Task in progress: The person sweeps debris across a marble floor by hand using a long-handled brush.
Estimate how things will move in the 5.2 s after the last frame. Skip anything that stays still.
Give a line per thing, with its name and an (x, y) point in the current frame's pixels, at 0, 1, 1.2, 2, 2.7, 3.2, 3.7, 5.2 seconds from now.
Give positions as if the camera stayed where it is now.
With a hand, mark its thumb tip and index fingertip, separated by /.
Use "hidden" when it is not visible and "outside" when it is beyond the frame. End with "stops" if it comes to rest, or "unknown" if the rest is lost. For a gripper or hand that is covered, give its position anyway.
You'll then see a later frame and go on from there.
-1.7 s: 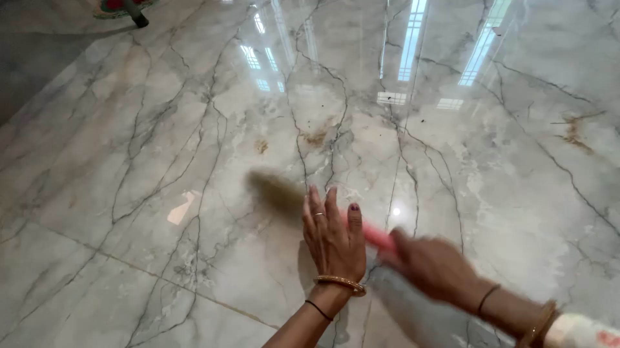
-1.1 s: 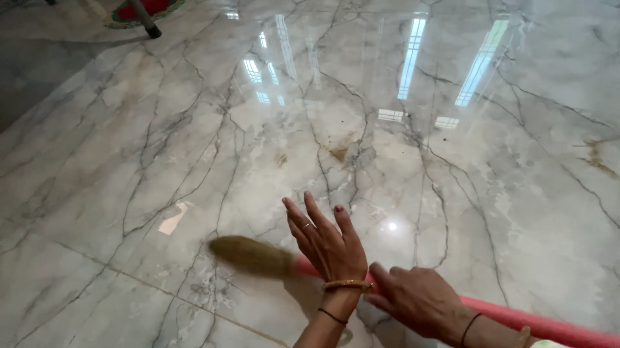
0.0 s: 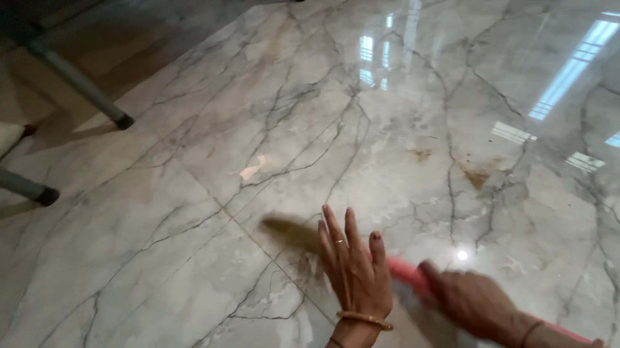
grass broom with pink handle: (412, 276) (340, 307) (374, 255) (422, 213) (434, 282) (456, 299) (486, 275) (407, 236)
left hand: (376, 233)/(347, 207) (310, 268)/(279, 246) (312, 274)/(282, 252) (367, 242)/(339, 220) (414, 229)/(388, 205) (419, 224)/(394, 199) (419, 227)/(394, 202) (394, 247)/(373, 215)
right hand: (424, 289)/(430, 274) (348, 324)/(353, 298) (383, 277)/(389, 268) (436, 248)/(451, 234) (452, 299)/(460, 280) (496, 322)/(498, 300) (511, 302)/(519, 289) (405, 257)/(426, 252)

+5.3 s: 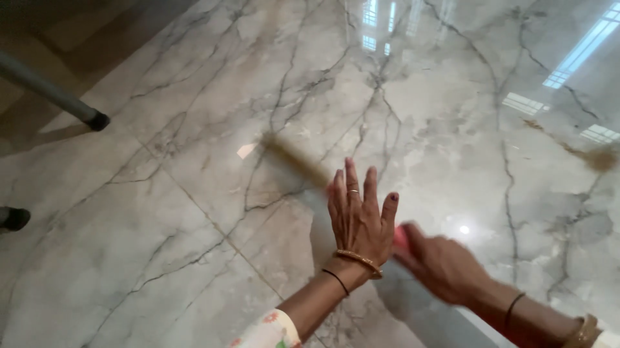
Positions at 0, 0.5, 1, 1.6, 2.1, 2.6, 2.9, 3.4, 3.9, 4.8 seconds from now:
grass broom with pink handle: (392, 234) (377, 210) (372, 179) (336, 209) (333, 191) (331, 193) (320, 240) (350, 220) (395, 170) (367, 224)
left hand: (398, 194)/(371, 165) (339, 184)/(311, 171) (322, 174)/(294, 170) (298, 209)/(268, 192) (277, 235)/(251, 220) (288, 223)/(261, 211) (302, 207)/(276, 194) (317, 206)/(292, 191) (328, 201)/(304, 187) (358, 207)/(328, 189)
right hand: (395, 251)/(410, 239) (383, 229)/(401, 224) (372, 195)/(392, 188) (342, 223)/(350, 204) (331, 207)/(347, 212) (329, 199)/(340, 218) (328, 253)/(338, 265) (354, 233)/(366, 243) (393, 189)/(405, 203) (366, 233)/(377, 236)

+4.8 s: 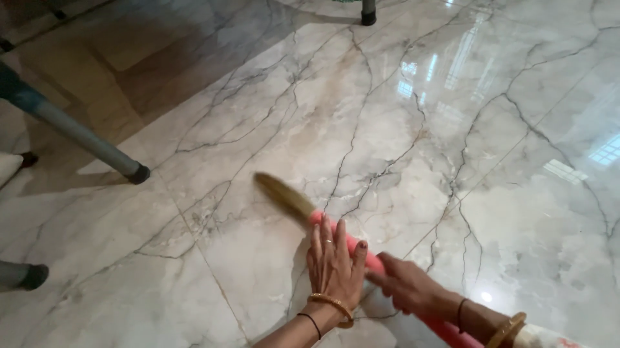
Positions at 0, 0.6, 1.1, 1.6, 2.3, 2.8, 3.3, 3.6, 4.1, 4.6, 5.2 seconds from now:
grass broom with pink handle: (370, 261) (337, 278) (328, 281) (320, 264) (303, 236) (269, 254) (276, 244) (311, 201) (329, 221) (322, 242) (287, 258)
left hand: (364, 243)/(337, 219) (334, 251)/(307, 228) (308, 241)/(285, 224) (313, 226)/(289, 212) (257, 247)/(230, 238) (214, 250)/(188, 235) (241, 227)/(219, 210) (244, 239)/(223, 221) (289, 254)/(260, 225) (288, 224)/(263, 207) (313, 205)/(293, 187)
right hand: (368, 270)/(378, 274) (339, 290)/(350, 297) (333, 298)/(348, 290) (332, 283)/(346, 269) (308, 249)/(321, 235) (278, 264)/(287, 249) (279, 252)/(282, 233) (294, 203)/(311, 207) (320, 223)/(325, 224) (310, 248)/(314, 239) (316, 225)/(323, 230)

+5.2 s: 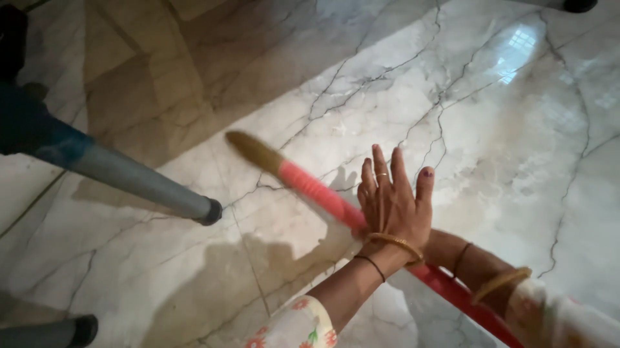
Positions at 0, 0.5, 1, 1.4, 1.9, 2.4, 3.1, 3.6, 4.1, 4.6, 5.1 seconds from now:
grass broom with pink handle: (366, 227) (526, 170) (518, 162) (456, 221) (456, 256) (548, 214) (489, 182) (508, 154) outside (570, 184) outside
left hand: (429, 172)/(396, 149) (441, 169)/(411, 151) (427, 174)/(400, 154) (429, 171)/(401, 150) (469, 178)/(441, 143) (557, 187)/(521, 135) (515, 186)/(484, 142) (502, 182)/(471, 147) (484, 193)/(460, 157) (536, 192)/(507, 153) (557, 195)/(528, 156)
right hand: (404, 197)/(409, 203) (517, 133)/(513, 150) (504, 128)/(501, 147) (473, 235)/(477, 229) (487, 283)/(499, 266) (556, 255)/(577, 246) (495, 199)/(507, 192) (511, 170)/(534, 171) (601, 131)/outside (553, 195)/(581, 202) outside

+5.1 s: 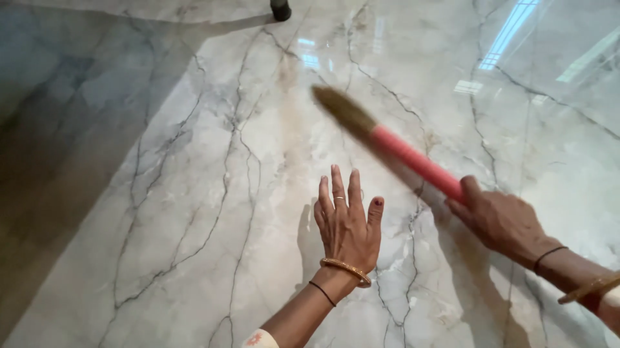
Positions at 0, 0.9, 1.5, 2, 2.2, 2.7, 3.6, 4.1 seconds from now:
grass broom with pink handle: (448, 184) (452, 267) (441, 242) (410, 243) (424, 173) (474, 225) (560, 262) (599, 242)
left hand: (382, 199)/(354, 172) (393, 199)/(368, 168) (392, 200)/(366, 170) (383, 193)/(356, 166) (383, 194)/(357, 169) (382, 196)/(356, 170) (478, 197)/(460, 160) (435, 193)/(426, 164)
right hand: (449, 206)/(467, 195) (481, 291)/(497, 278) (450, 258)/(464, 245) (399, 253)/(407, 231) (424, 189)/(443, 183) (485, 245)/(491, 217) (562, 281)/(588, 267) (595, 264)/outside

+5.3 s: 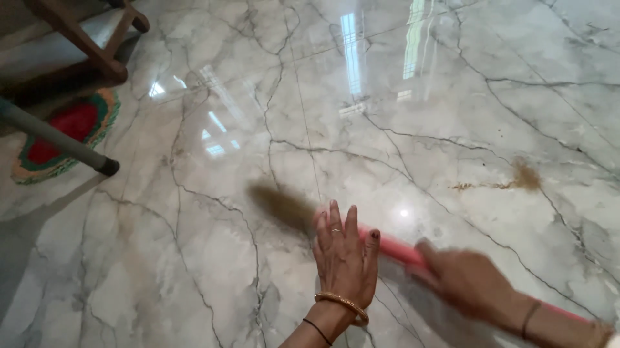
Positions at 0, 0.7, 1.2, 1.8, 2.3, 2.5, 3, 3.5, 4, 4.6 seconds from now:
grass broom with pink handle: (412, 257) (390, 176) (288, 212) (321, 245) (318, 269) (294, 221) (334, 234) (358, 249) (399, 272) (428, 267)
clump of brown debris: (525, 175) (525, 175) (525, 175) (438, 191) (387, 137) stops
left hand: (375, 231)/(351, 206) (377, 219)/(365, 178) (277, 236)/(264, 227) (312, 262)/(301, 247) (295, 279)/(290, 259) (284, 242)/(270, 234) (325, 250)/(306, 244) (350, 263)/(335, 247) (395, 284)/(376, 266) (432, 279)/(410, 261)
right hand: (413, 271)/(423, 253) (376, 191)/(369, 198) (369, 264)/(365, 285) (374, 277)/(364, 294) (393, 296)/(380, 310) (407, 290)/(392, 306) (393, 275)/(379, 291) (423, 266)/(404, 283) (450, 269)/(428, 281) (492, 251)/(464, 256)

